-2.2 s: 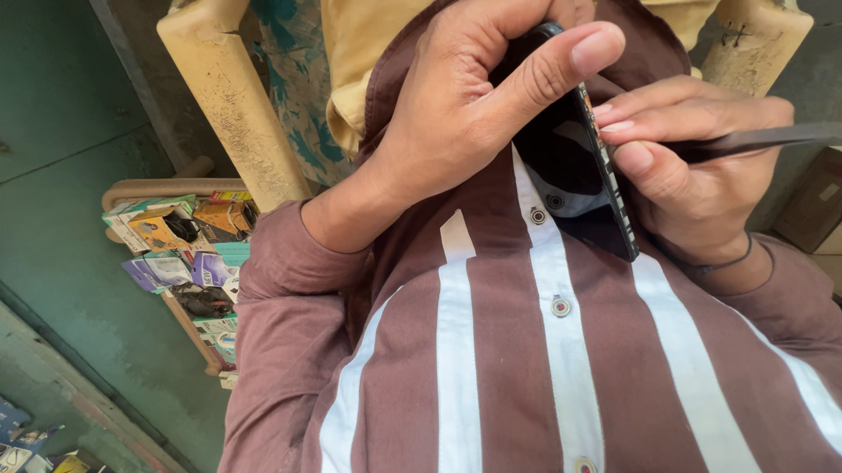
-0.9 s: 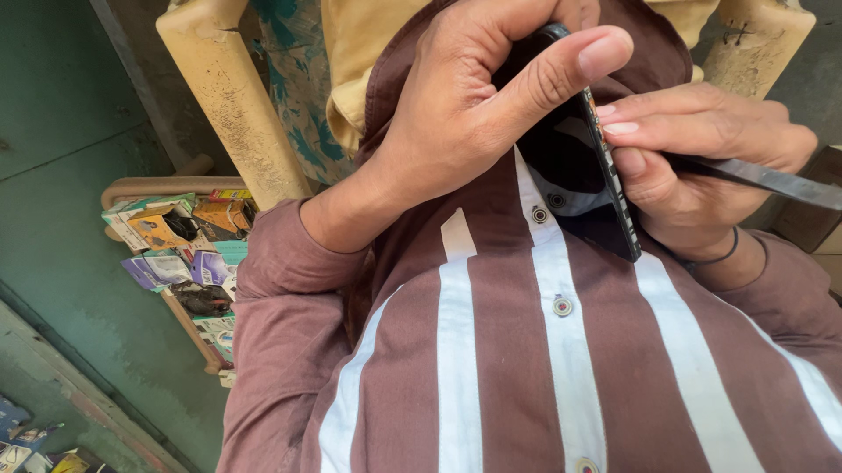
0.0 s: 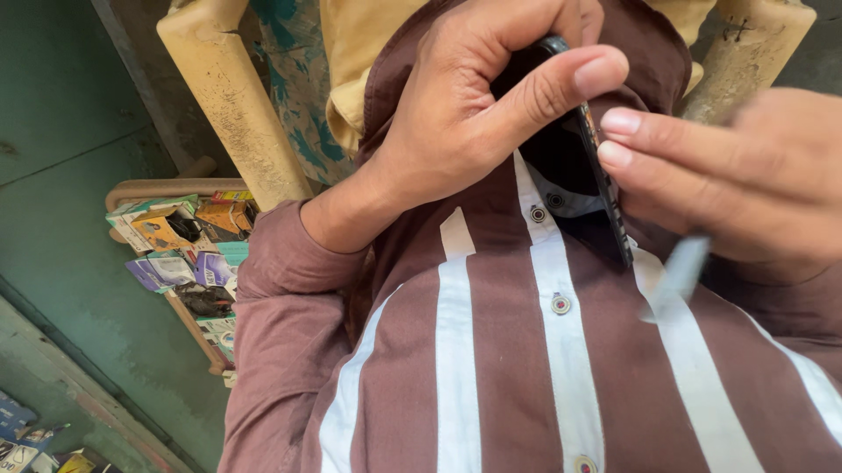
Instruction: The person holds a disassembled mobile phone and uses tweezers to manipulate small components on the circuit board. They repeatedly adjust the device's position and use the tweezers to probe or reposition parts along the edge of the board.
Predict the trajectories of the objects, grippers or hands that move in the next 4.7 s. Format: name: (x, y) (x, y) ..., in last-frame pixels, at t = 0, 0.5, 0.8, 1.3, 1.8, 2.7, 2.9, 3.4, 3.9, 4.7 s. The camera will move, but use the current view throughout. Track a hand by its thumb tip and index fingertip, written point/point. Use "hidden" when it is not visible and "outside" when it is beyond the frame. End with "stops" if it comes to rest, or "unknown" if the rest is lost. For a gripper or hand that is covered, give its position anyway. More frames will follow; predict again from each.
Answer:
metal tweezers: (684, 263) (781, 177) (770, 198) (769, 218) (766, 213) (740, 131) (746, 133) (746, 148) (760, 181) (767, 192)
left hand: (615, 64)/(553, 97) (616, 67)/(556, 100) (616, 68)/(556, 100) (614, 78)/(561, 97) (605, 84)/(562, 93) (605, 73)/(556, 94) (621, 66)/(561, 94) (619, 83)/(562, 93) (626, 99)/(571, 103) (613, 103)/(567, 100)
right hand: (619, 167)/(610, 151) (627, 166)/(631, 148) (616, 168)/(625, 146) (637, 181)/(640, 158) (633, 188)/(626, 156) (645, 157)/(635, 149) (645, 154)/(640, 145) (640, 165)/(642, 150) (622, 172)/(639, 153) (608, 184)/(637, 159)

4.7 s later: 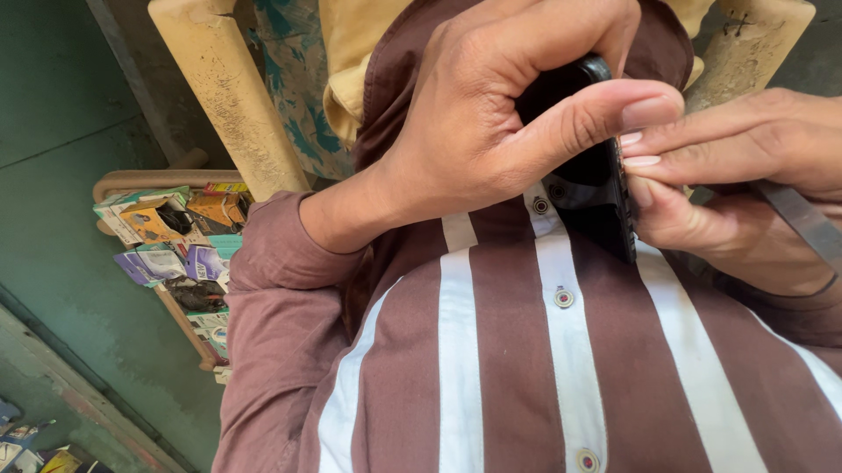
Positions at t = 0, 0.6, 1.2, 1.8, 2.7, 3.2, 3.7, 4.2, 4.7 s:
disassembled black phone: (600, 168) (595, 164) (581, 165) stops
metal tweezers: (779, 200) (773, 192) (767, 184) stops
left hand: (637, 106)/(586, 101) (616, 100)/(585, 98) (618, 95)/(567, 96) (621, 102)/(559, 100) (620, 109)/(559, 105) stops
right hand: (619, 186)/(649, 162) (686, 177)/(689, 148) (702, 191)/(724, 164) (680, 186)/(694, 167) stops

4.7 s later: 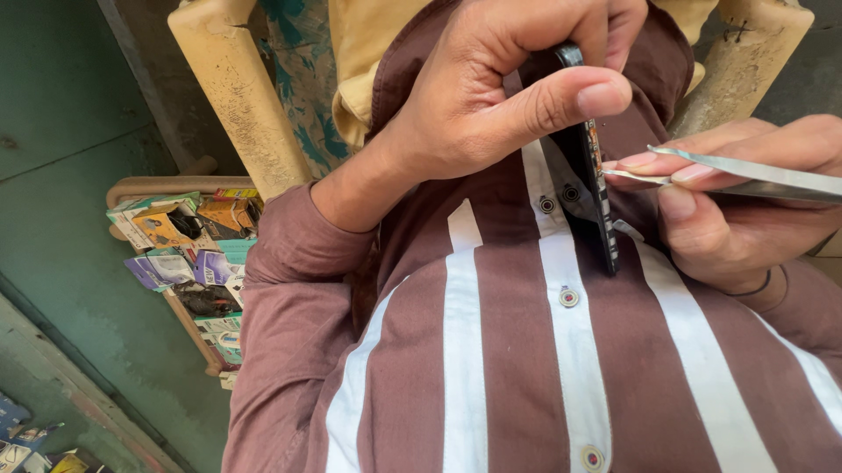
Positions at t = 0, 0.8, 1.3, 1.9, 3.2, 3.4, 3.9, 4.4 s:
right hand: (676, 180)/(692, 164) (672, 178)/(689, 164) (676, 178)/(691, 162) (680, 177)/(696, 161) (687, 178)/(711, 157) (690, 177)/(715, 158) (693, 187)/(704, 167) (693, 183)/(691, 173)

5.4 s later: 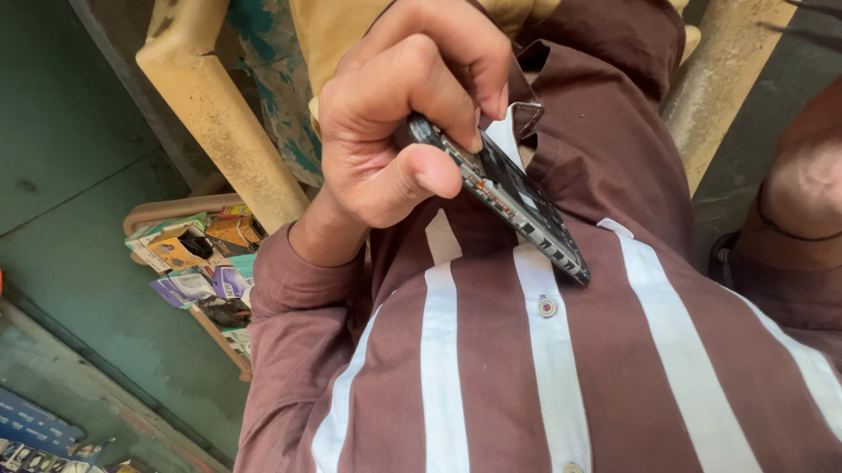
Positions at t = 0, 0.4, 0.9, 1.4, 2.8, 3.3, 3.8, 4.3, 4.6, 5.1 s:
disassembled black phone: (507, 194) (519, 173) (511, 179) (513, 188) (524, 164) (505, 174) (521, 160) (530, 152) stops
metal tweezers: (666, 97) (646, 70) (617, 55) (582, 25) (710, 90) (804, 31) (770, 22) (760, 11) (600, 173) (809, 73)
left hand: (439, 189)/(468, 134) (455, 159)/(475, 117) (460, 164)/(473, 119) (469, 169)/(475, 124) (517, 78)/(500, 98) (454, 161)/(467, 117) (452, 181)/(468, 127) stops

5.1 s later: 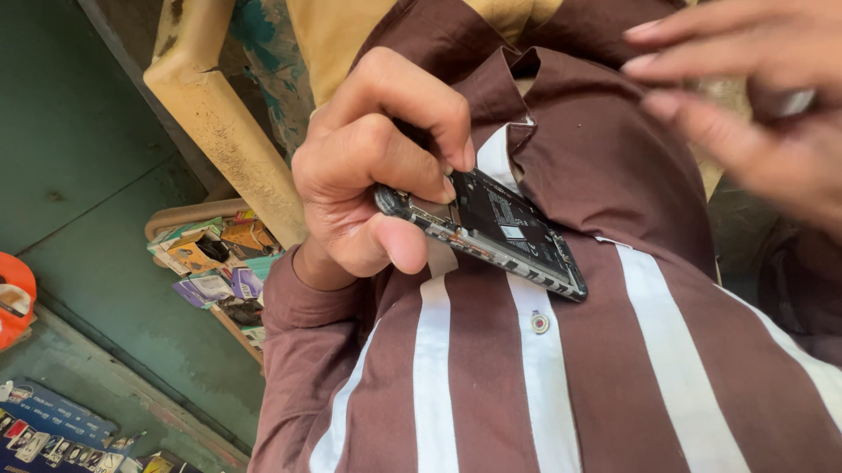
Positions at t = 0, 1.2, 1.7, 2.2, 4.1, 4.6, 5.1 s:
disassembled black phone: (488, 222) (477, 214) (486, 215) (406, 230) (395, 226) (361, 239) (379, 222)
metal tweezers: (793, 102) (700, 34) (712, 152) (727, 298) (468, 19) (545, 50) (544, 60)
left hand: (403, 270)/(439, 188) (401, 259)/(436, 176) (380, 242)/(417, 169) (233, 266)/(330, 164) (250, 232)/(338, 143) (280, 238)/(329, 163) (422, 154)/(382, 161)
right hand: (630, 113)/(620, 88) (628, 61)/(604, 87) (671, 75)/(680, 55) (623, 283)/(606, 264) (472, 37)/(484, 12) (505, 79)/(510, 57) (500, 104)/(503, 89)

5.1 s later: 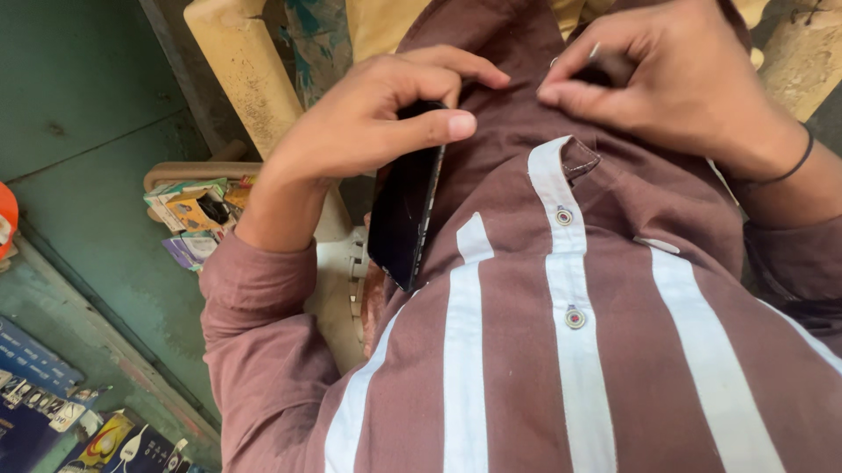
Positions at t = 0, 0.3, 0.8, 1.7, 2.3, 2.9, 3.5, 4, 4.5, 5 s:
disassembled black phone: (409, 191) (409, 214) (412, 208) (511, 142) (527, 153) (528, 158) (529, 166) (535, 171) stops
metal tweezers: (603, 58) (655, 17) (681, 38) (744, 90) (732, 97) (788, 115) (764, 146) (746, 169) (751, 202) (752, 199)
left hand: (468, 127)/(422, 130) (476, 164)/(440, 161) (479, 157)/(440, 149) (523, 28)/(534, 44) (565, 45)/(550, 53) (545, 84)/(515, 73) (576, 85)/(512, 96) (578, 94)/(523, 97) (563, 109)/(517, 99) (572, 116)/(514, 96)
right hand: (549, 95)/(554, 81) (570, 34)/(570, 45) (589, 17)/(574, 41) (662, 124)/(614, 135) (662, 129)/(619, 145) (634, 154)/(610, 151) (621, 168)/(597, 159) (615, 174)/(604, 158) (599, 183)/(605, 171) (601, 178)/(609, 170)

